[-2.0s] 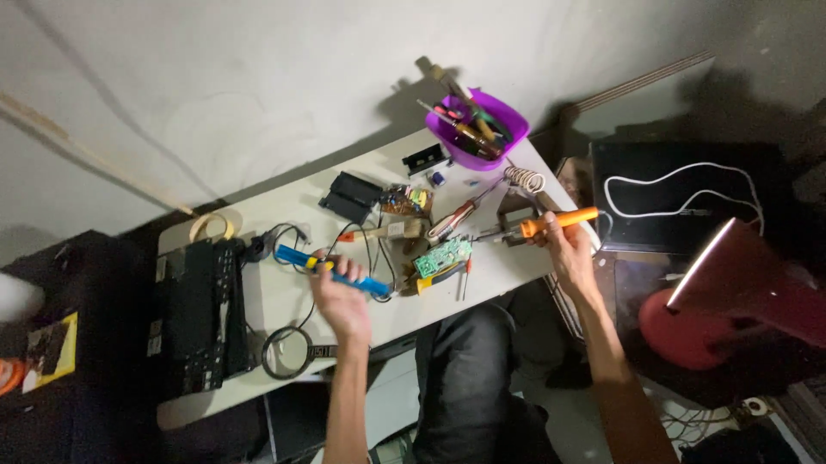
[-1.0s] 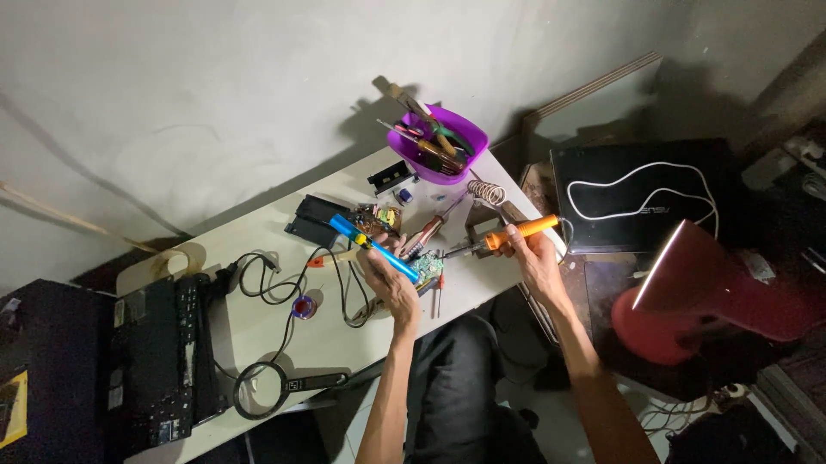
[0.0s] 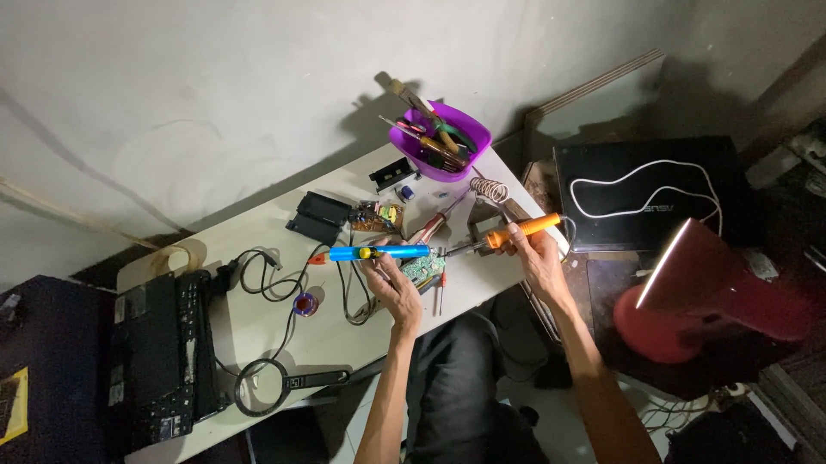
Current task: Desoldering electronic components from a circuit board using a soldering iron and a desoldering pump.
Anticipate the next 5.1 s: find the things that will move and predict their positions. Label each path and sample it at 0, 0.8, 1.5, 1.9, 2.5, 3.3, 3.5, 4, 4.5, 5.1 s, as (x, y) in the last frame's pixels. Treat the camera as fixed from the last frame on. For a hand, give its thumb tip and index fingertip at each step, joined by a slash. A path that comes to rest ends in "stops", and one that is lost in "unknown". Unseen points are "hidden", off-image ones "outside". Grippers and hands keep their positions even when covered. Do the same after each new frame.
left hand: (386, 251)/(370, 239) (387, 253)/(386, 239) (393, 249)/(386, 238) (390, 248)/(382, 239) (391, 247)/(379, 239) (392, 247)/(380, 240) (392, 247)/(381, 240) (395, 249)/(388, 241) (394, 250)/(388, 242) (394, 260)/(383, 249)

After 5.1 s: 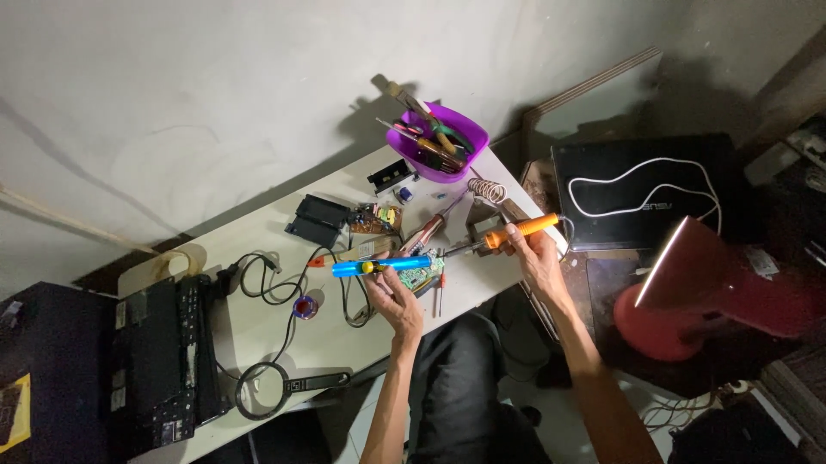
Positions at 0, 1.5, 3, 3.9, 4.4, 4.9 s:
blue desoldering pump: (382, 266) (384, 264) (390, 278) (387, 282) (327, 323) (319, 338)
left hand: (392, 262)/(382, 250) (394, 262)/(385, 252) (404, 277)/(396, 269) (396, 285)/(384, 276) (295, 332)/(330, 330) (292, 325)/(311, 330)

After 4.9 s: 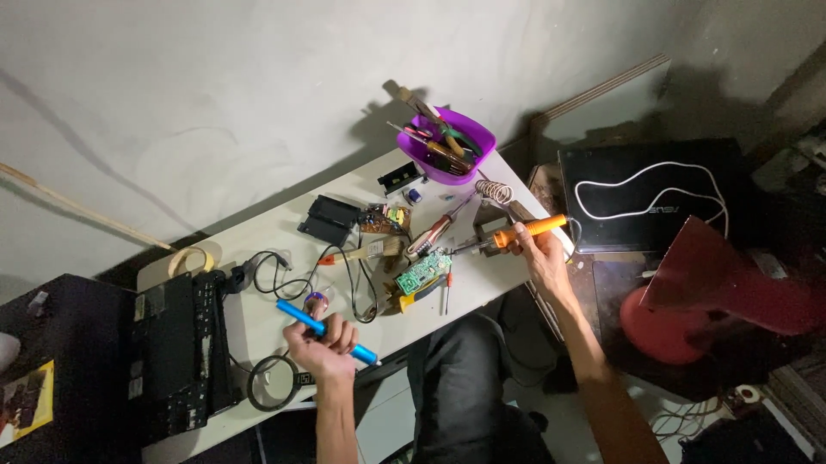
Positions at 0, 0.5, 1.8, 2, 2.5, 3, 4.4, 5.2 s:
blue desoldering pump: (328, 331) (377, 259) (385, 246) (384, 247) (385, 245) (385, 246) (392, 248) (397, 278)
left hand: (302, 318)/(320, 323) (373, 252)/(365, 237) (387, 239)/(375, 228) (386, 239)/(374, 230) (388, 237)/(375, 228) (389, 238)/(372, 230) (405, 244)/(388, 230) (409, 282)/(393, 272)

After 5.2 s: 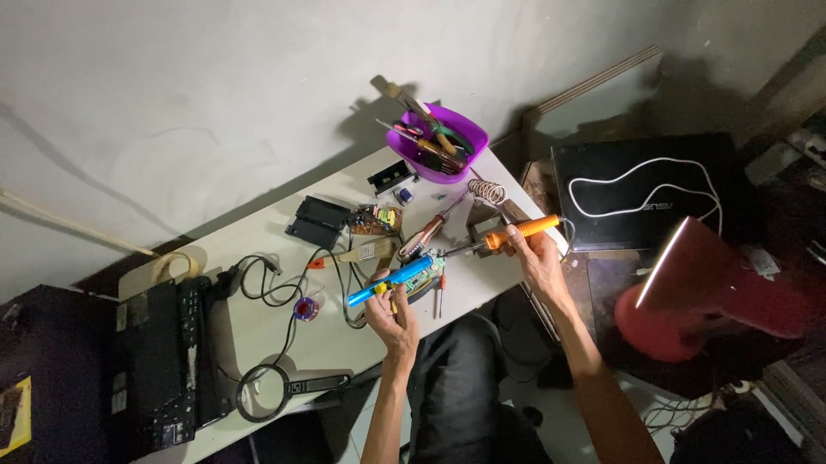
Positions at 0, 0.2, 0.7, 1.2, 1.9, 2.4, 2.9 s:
blue desoldering pump: (390, 281) (392, 281) (396, 278) (393, 277) (392, 278) (366, 303) (274, 339)
orange-handled soldering iron: (503, 237) (503, 238) (504, 238) (502, 237) (504, 238) (509, 236) (529, 260)
left hand: (402, 285)/(386, 275) (403, 284)/(389, 273) (409, 283)/(393, 273) (406, 282)/(390, 273) (404, 283)/(392, 272) (372, 299)/(367, 291) (223, 347)/(284, 341)
right hand: (508, 229)/(503, 250) (510, 230)/(504, 249) (509, 228)/(502, 249) (510, 230)/(503, 248) (509, 230)/(503, 251) (515, 224)/(505, 243) (540, 258)/(533, 254)

